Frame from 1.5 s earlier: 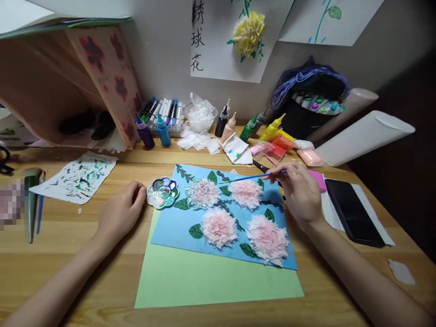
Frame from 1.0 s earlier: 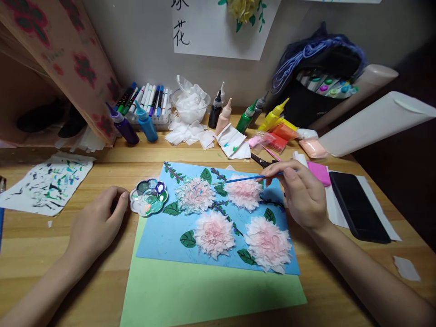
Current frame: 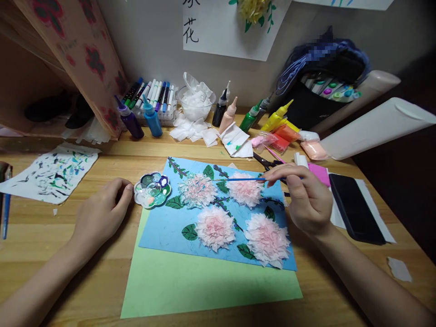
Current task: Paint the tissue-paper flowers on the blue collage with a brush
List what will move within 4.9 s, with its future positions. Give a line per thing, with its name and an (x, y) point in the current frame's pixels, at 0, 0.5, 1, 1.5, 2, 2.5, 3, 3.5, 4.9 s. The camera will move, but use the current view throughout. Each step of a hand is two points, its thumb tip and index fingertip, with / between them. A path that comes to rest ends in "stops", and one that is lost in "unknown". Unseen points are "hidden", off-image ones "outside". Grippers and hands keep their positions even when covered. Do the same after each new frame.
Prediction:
blue paintbrush: (251, 179) (256, 175) (246, 178) (252, 176) (247, 177) (190, 199) (175, 204) (256, 179) (257, 181)
right hand: (290, 178)/(269, 178) (300, 172)/(279, 174) (286, 178)/(267, 178) (288, 177)/(269, 175) (283, 178)/(265, 176) (223, 209)/(204, 206) (204, 209)/(187, 208) (313, 159)/(281, 168) (292, 172)/(267, 176)

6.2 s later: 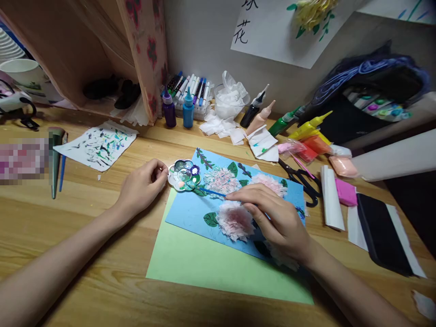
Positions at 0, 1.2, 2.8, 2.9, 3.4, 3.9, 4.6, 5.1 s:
blue paintbrush: (217, 193) (286, 188) (280, 191) (285, 190) (279, 192) (250, 192) (218, 193) (218, 194)
right hand: (246, 207)/(230, 200) (323, 178)/(299, 185) (313, 185)/(294, 190) (317, 185)/(298, 191) (312, 189)/(294, 194) unknown

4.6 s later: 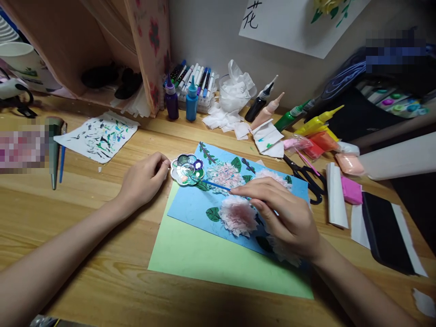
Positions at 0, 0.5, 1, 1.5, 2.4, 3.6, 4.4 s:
blue paintbrush: (222, 187) (222, 189) (228, 186) (224, 188) (283, 187) (281, 187) (257, 180)
right hand: (252, 203)/(236, 195) (252, 203)/(236, 196) (255, 199)/(239, 193) (255, 199)/(238, 193) (324, 176)/(299, 187) (319, 180)/(296, 188) (302, 192)/(282, 187)

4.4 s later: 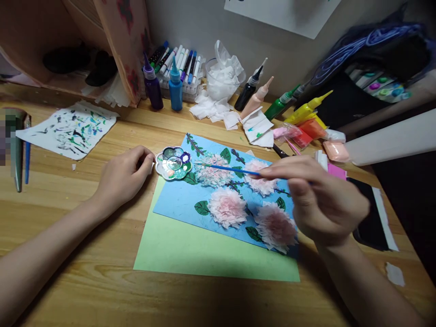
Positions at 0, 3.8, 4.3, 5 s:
blue paintbrush: (242, 171) hidden hidden (280, 175)

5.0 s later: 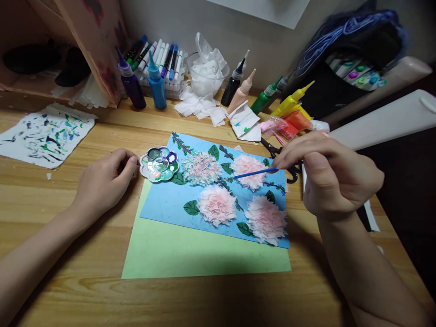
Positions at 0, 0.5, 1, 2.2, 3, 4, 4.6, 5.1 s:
blue paintbrush: (262, 171) (264, 170) (240, 171) (177, 171) (160, 171) (266, 161) (268, 169) (270, 161)
left hand: (136, 159)/(136, 165) (135, 158)/(135, 164) (137, 159)/(136, 165) (140, 165)/(139, 168) (139, 167)/(139, 172) (139, 161)/(138, 168) stops
right hand: (303, 156)/(282, 170) (300, 155)/(280, 169) (291, 176)/(259, 178) (196, 165)/(188, 169) (173, 149)/(172, 164) (322, 133)/(299, 148) (321, 153)/(291, 168) (327, 145)/(298, 158)

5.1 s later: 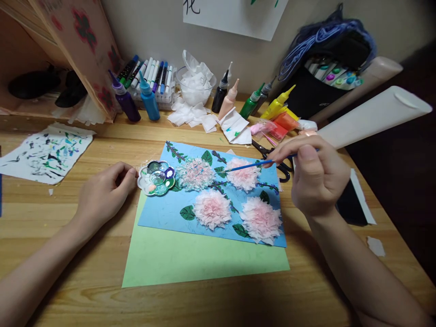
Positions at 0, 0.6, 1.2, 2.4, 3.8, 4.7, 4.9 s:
blue paintbrush: (253, 164) (249, 165) (249, 162) (251, 164) (200, 184) (183, 191) (189, 186)
right hand: (300, 148)/(277, 160) (289, 144)/(269, 156) (292, 142)/(268, 153) (292, 147)/(269, 159) (237, 191)/(215, 189) (217, 193)/(199, 193) (218, 188)/(200, 188)

